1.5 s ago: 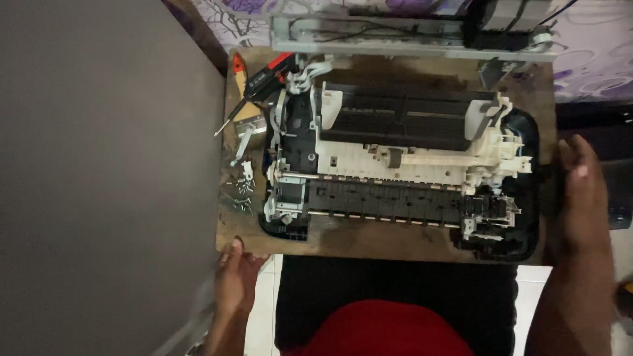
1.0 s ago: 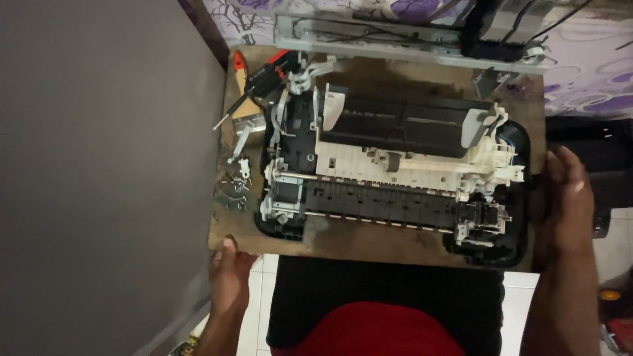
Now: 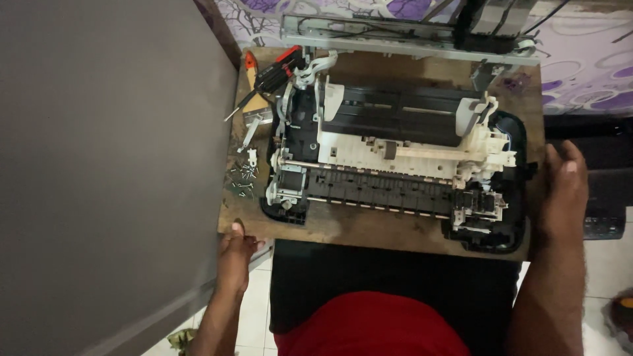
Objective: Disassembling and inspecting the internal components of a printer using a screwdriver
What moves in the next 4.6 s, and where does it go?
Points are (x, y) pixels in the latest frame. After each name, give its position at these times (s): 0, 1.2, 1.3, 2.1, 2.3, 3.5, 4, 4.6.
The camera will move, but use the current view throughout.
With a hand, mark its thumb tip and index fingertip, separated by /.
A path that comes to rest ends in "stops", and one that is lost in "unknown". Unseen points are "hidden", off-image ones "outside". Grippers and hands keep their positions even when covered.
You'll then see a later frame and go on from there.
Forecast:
left hand: (237, 224)/(238, 245) (266, 188)/(259, 175) (290, 166)/(284, 147) (326, 119)/(317, 118) (328, 108)/(324, 103) (323, 110)/(312, 90) (316, 105)/(304, 88) (323, 115)/(313, 96)
right hand: (573, 164)/(564, 143) (487, 169)/(510, 126) (485, 168)/(507, 125) (485, 162)/(504, 120) (489, 164)/(508, 120) (502, 160)/(521, 128) (503, 160)/(533, 124) (497, 157)/(527, 123)

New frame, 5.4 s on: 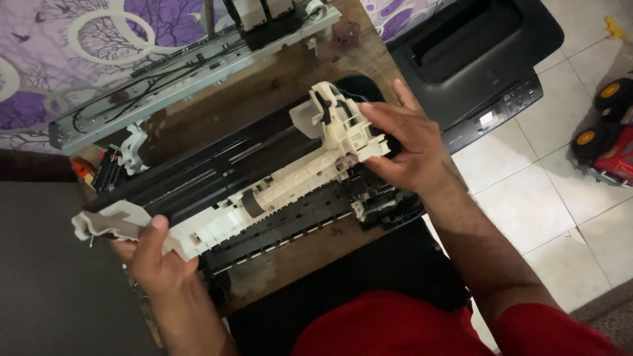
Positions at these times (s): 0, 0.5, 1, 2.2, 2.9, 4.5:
black and white printer paper feed assembly: (240, 181) (238, 181) (235, 182) (258, 213) (289, 229) (276, 193)
left hand: (160, 226)/(115, 203) (172, 243)/(159, 234) (152, 235)/(111, 211) (168, 269)/(125, 253) (172, 322)/(188, 288) (217, 262)/(159, 232)
right hand: (358, 154)/(369, 109) (369, 162)/(372, 119) (373, 164)/(376, 123) (381, 170)/(385, 87) (376, 157)/(377, 100) (380, 151)/(380, 146)

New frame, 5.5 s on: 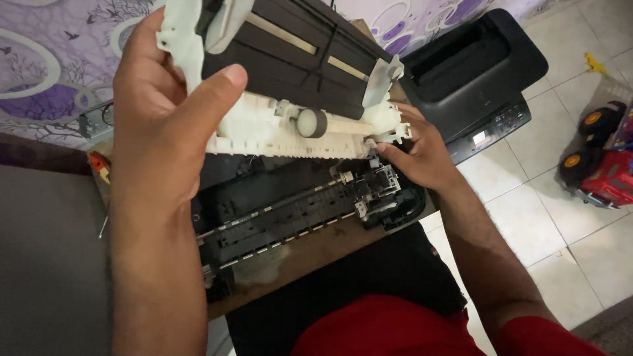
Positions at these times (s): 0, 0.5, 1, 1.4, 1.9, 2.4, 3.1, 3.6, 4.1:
black and white printer paper feed assembly: (292, 84) (260, 121) (259, 113) (261, 117) (261, 154) stops
left hand: (226, 76)/outside (174, 146)/(157, 107) (187, 135)/(142, 86) (192, 143)/(146, 90) (201, 174)/(174, 157) (209, 176)/(170, 155) (209, 178)/(190, 191) (205, 177)/(177, 169) (206, 177)/(168, 162)
right hand: (377, 144)/(373, 124) (373, 143)/(381, 117) (378, 141)/(373, 130) (377, 139)/(370, 132) (377, 152)/(369, 132) (388, 157)/(387, 144) (377, 172)/(393, 170) (374, 167)/(392, 165) (374, 164)/(382, 160)

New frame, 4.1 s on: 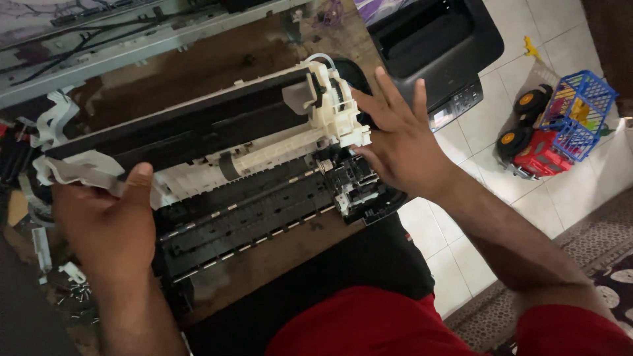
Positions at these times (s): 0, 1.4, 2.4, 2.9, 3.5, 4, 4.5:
black and white printer paper feed assembly: (213, 140) (211, 140) (228, 137) stops
left hand: (144, 168)/(83, 150) (152, 193)/(84, 173) (375, 185)/(347, 154) (363, 186)/(344, 167) (340, 227)/(326, 179) (267, 280)/(267, 268) (283, 264)/(283, 255)
right hand: (356, 149)/(363, 144) (375, 163)/(368, 158) (374, 185)/(365, 154) (434, 179)/(392, 126) (479, 163)/(419, 123) (479, 133)/(421, 115) (473, 136)/(415, 115)

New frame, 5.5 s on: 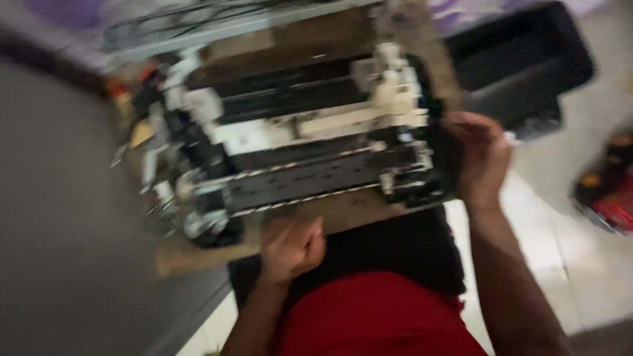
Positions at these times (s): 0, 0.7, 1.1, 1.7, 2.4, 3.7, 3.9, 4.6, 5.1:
black and red screwdriver: (143, 104) (143, 104) (151, 80) (144, 84) (81, 102) (353, 229) (352, 228) (349, 229) (357, 224)
left hand: (317, 229)/(321, 221) (201, 245)/(217, 249) (141, 104)/(137, 96) (141, 111)/(138, 83) (89, 149)/(36, 129) (151, 263)/(146, 250) (177, 255)/(163, 246) (173, 240)/(167, 233) (157, 248)/(156, 243)
right hand: (503, 136)/(465, 121) (493, 136)/(468, 120) (490, 135)/(468, 118) (469, 136)/(459, 126) (478, 137)/(469, 123) (352, 244)/(332, 221) (346, 248)/(330, 219) (343, 246)/(327, 221) (355, 238)/(337, 215)

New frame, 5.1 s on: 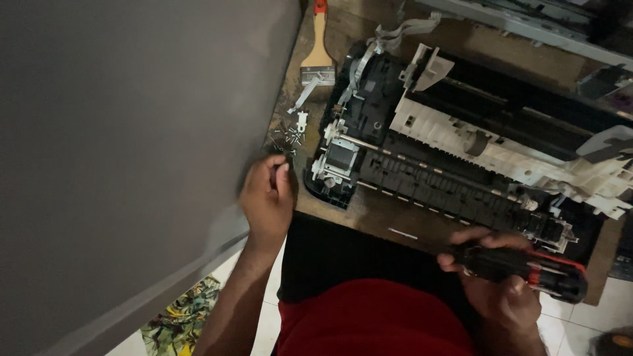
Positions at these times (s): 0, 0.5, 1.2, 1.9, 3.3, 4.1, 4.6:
black and red screwdriver: (502, 265) (523, 269) outside outside outside outside outside
small metal screw: hidden (347, 183) (460, 228) (470, 234) hidden hidden hidden
left hand: (281, 166)/(282, 161) (333, 192)/(334, 191) (451, 226)/(460, 207) (450, 232)/(471, 227) (509, 238)/(521, 235) (506, 235)/(518, 236) (506, 243)/(518, 242)
right hand: (514, 280)/(487, 245) (498, 280)/(508, 245) (584, 322)/(620, 293) (565, 308)/(614, 286) outside (631, 280)/outside (624, 295)/outside

